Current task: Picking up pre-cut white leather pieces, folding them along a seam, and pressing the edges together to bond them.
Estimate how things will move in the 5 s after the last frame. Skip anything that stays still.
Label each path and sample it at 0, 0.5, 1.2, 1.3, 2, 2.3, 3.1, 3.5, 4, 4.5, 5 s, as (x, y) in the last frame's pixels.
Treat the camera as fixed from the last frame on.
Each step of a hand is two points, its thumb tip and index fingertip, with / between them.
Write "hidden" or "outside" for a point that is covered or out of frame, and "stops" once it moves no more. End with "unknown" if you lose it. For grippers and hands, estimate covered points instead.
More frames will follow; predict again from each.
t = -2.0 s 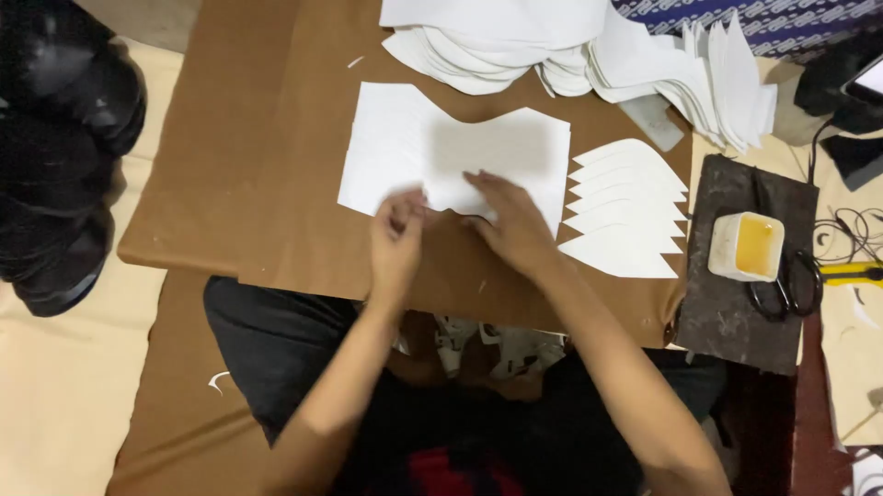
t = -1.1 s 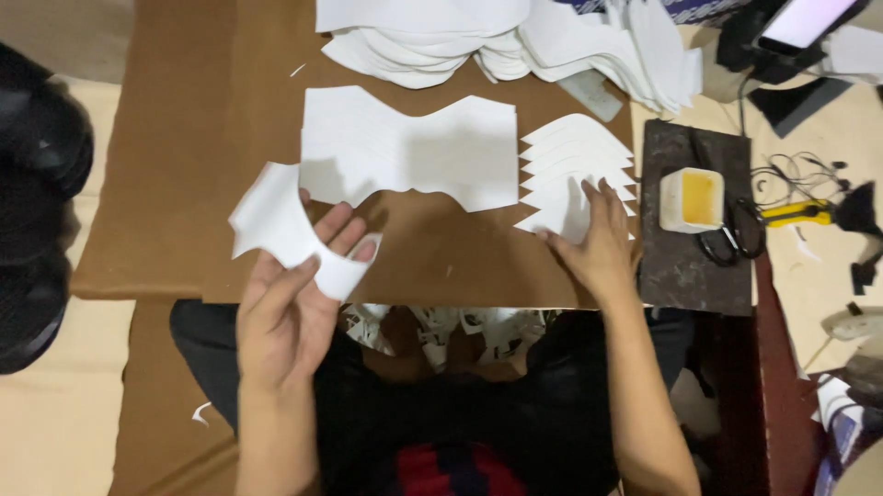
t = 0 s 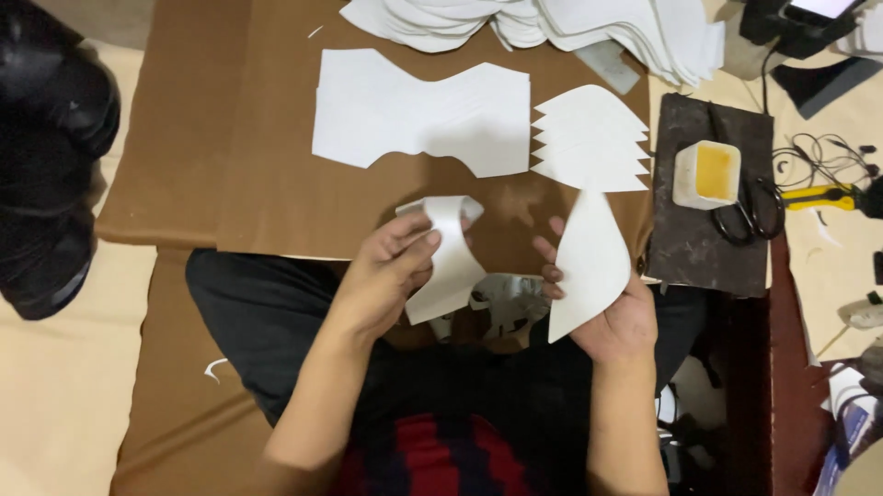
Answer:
long winged white leather piece: (444, 227) (496, 251) (511, 267) (511, 267) (509, 268) (511, 269) (502, 297) (502, 303) (502, 306) (497, 312) (496, 314)
rounded triangular white leather piece: (590, 265) (562, 279) (560, 283) (559, 284) (559, 285) (558, 285) (539, 324) (533, 326) (521, 331) (509, 340) (505, 345)
left hand: (444, 233)/(448, 214) (477, 265)/(492, 235) (498, 281)/(510, 260) (495, 282)/(508, 262) (495, 281)/(507, 261) (513, 290)/(512, 256) (500, 324)/(499, 272) (498, 327)/(496, 291) (510, 336)/(466, 313) (511, 336)/(505, 300) (506, 326)/(490, 319)
right hand: (621, 247)/(571, 216) (551, 290)/(565, 269) (533, 289)/(561, 275) (532, 288)/(560, 276) (530, 286)/(558, 275) (528, 287)/(555, 272) (526, 327)/(526, 312) (527, 333)/(525, 327) (522, 334)/(519, 326) (525, 337)/(520, 324) (524, 333)/(525, 340)

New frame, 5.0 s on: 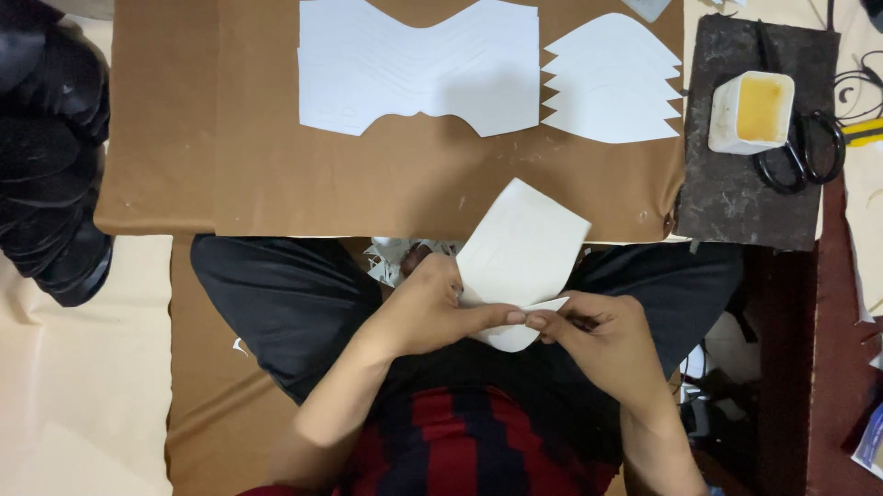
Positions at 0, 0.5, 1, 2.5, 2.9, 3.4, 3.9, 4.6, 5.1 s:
long winged white leather piece: (502, 300) (508, 301) (502, 306) (506, 247) (503, 240) (511, 229) (509, 221) (501, 208) (525, 203)
rounded triangular white leather piece: (513, 335) (510, 332) (507, 334) (539, 239) (536, 221) (540, 210) (537, 205) (526, 201) (558, 217)
left hand: (511, 319)/(495, 308) (520, 319)/(506, 288) (514, 311)/(506, 276) (511, 264)/(496, 273) (510, 236)/(492, 261) (543, 256)/(518, 245) (534, 242)/(510, 216) (529, 228)/(502, 211) (534, 227)/(524, 247)
right hand: (536, 320)/(537, 326) (506, 316)/(532, 268) (542, 279)/(546, 264) (527, 250)/(545, 221) (529, 254)/(544, 225) (541, 250)/(560, 225) (557, 255)/(563, 230) (552, 277)/(555, 251) (528, 250)/(534, 239)

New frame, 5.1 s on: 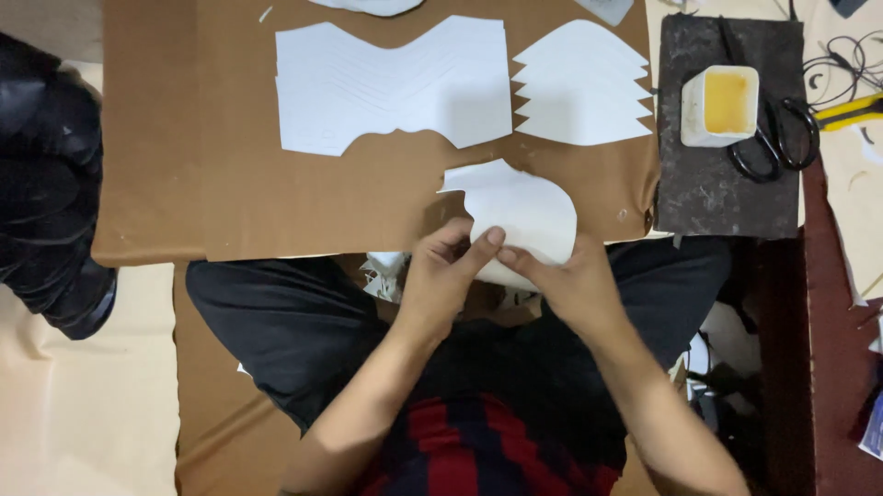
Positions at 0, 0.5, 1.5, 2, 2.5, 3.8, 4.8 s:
long winged white leather piece: (497, 204) (483, 212) (488, 266) (501, 261) (478, 231) (513, 197) (487, 161)
rounded triangular white leather piece: (530, 215) (510, 223) (491, 286) (501, 293) (487, 224) (517, 229) (485, 191)
left hand: (504, 226)/(498, 246) (472, 210)/(477, 225) (473, 274)/(442, 269) (503, 265)/(474, 273) (495, 245)/(476, 249) (485, 195)/(489, 184) (415, 164)/(449, 149)
right hand: (505, 249)/(512, 239) (491, 270)/(506, 284) (538, 243)/(560, 241) (503, 230)/(515, 217) (488, 253)/(499, 242) (564, 198)/(552, 179) (557, 170)/(543, 153)

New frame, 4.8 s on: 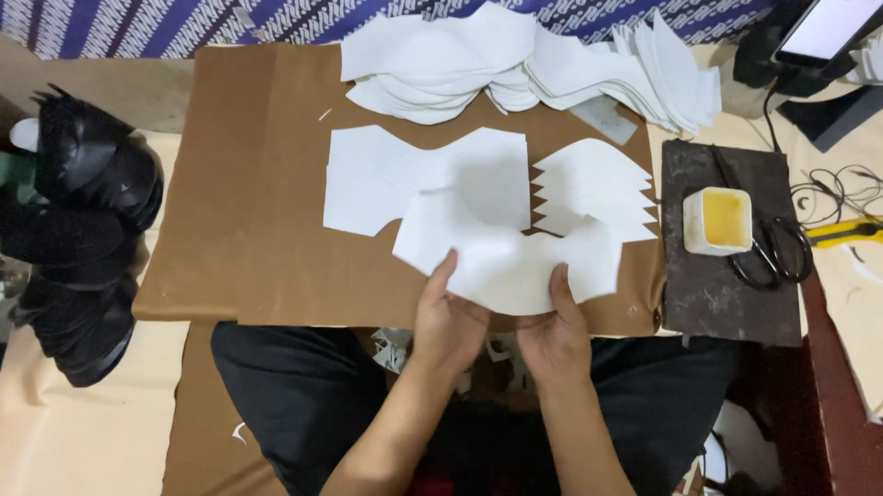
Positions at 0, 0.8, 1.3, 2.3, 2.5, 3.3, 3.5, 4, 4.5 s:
long winged white leather piece: (510, 256) (460, 186) outside (435, 39) stops
rounded triangular white leather piece: (508, 281) (464, 212) (437, 19) (435, 52) stops
long winged white leather piece: (425, 179) (425, 179) (425, 179) (397, 172) (353, 197) (485, 252) (487, 254) (503, 307) (488, 353)
rounded triangular white leather piece: (599, 209) (599, 209) (599, 209) (599, 209) (599, 209) (593, 206) (586, 208) (586, 273) (593, 300)
left hand: (444, 253)/(472, 243) (377, 206)/(397, 194) (342, 40)/(374, 42) (390, 199)/(403, 222) (365, 212)/(375, 203) (475, 230)/(464, 221) (487, 256)/(478, 241) (499, 271)/(502, 246) (479, 277)/(489, 266)
right hand: (565, 266)/(552, 252) (540, 210)/(526, 201) (513, 24)/(500, 28) (431, 226)/(400, 190) (412, 255)/(409, 207) (582, 232)/(612, 181) (581, 237)/(607, 181) (596, 274)/(606, 255) (634, 296)/(597, 260)

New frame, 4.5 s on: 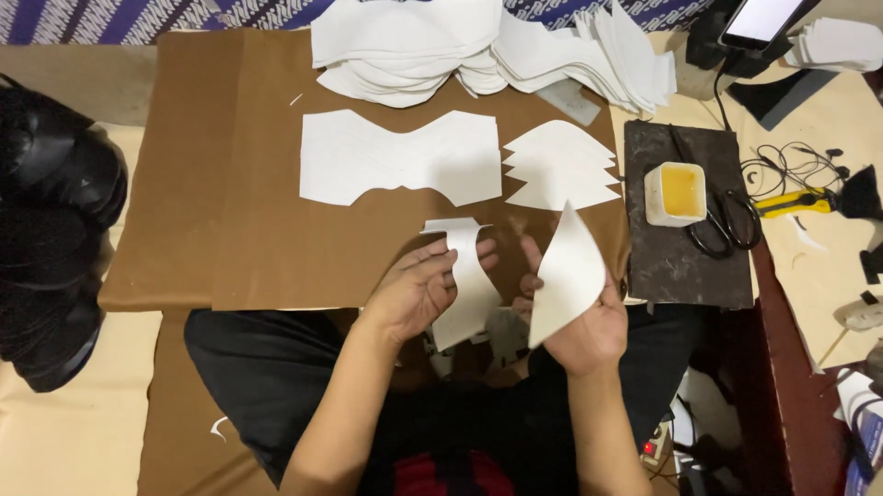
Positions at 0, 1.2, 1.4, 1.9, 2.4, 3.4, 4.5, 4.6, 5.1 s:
long winged white leather piece: (465, 256) (505, 295) (504, 297) (500, 296) (499, 293) (496, 318) (496, 327) stops
rounded triangular white leather piece: (567, 273) (558, 319) (557, 318) (551, 317) (549, 313) (536, 344) (510, 363) stops
left hand: (457, 248)/(467, 238) (484, 317)/(504, 296) (488, 321)/(507, 299) (489, 324)/(507, 300) (498, 332)/(506, 298) (497, 360)/(472, 342) (491, 370)/(489, 336) (491, 363)/(479, 344) (489, 364)/(490, 333)
right hand: (605, 265)/(569, 231) (531, 336)/(561, 310) (528, 335)/(555, 314) (525, 332)/(551, 312) (525, 336)/(546, 304) (520, 368)/(520, 354) (516, 375)/(511, 360) (518, 374)/(517, 359) (523, 370)/(521, 366)

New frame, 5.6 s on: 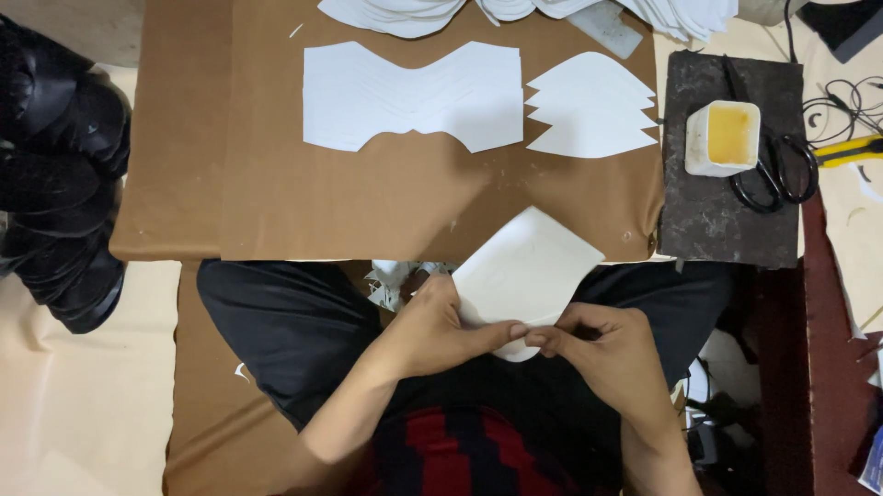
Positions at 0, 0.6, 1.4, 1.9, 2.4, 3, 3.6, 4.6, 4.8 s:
long winged white leather piece: (502, 311) (503, 313) (480, 269) (493, 287) (494, 282) (491, 265) (477, 243) stops
rounded triangular white leather piece: (516, 347) (514, 346) (519, 284) (534, 276) (537, 270) (526, 255) (504, 238) (514, 248) (521, 251)
left hand: (513, 332)/(504, 314) (522, 338)/(498, 293) (501, 251)/(487, 289) (509, 262)/(489, 287) (507, 269)/(487, 291) (507, 256)/(499, 272) (480, 229)/(471, 249) (488, 257)/(479, 271) (505, 267)/(491, 282)
right hand: (534, 334)/(542, 342) (528, 327)/(554, 311) (527, 281)/(554, 227) (527, 278)/(557, 218) (529, 273)/(545, 224) (533, 282)/(549, 224) (529, 297)/(545, 220) (508, 290)/(516, 277) (509, 285)/(510, 282)

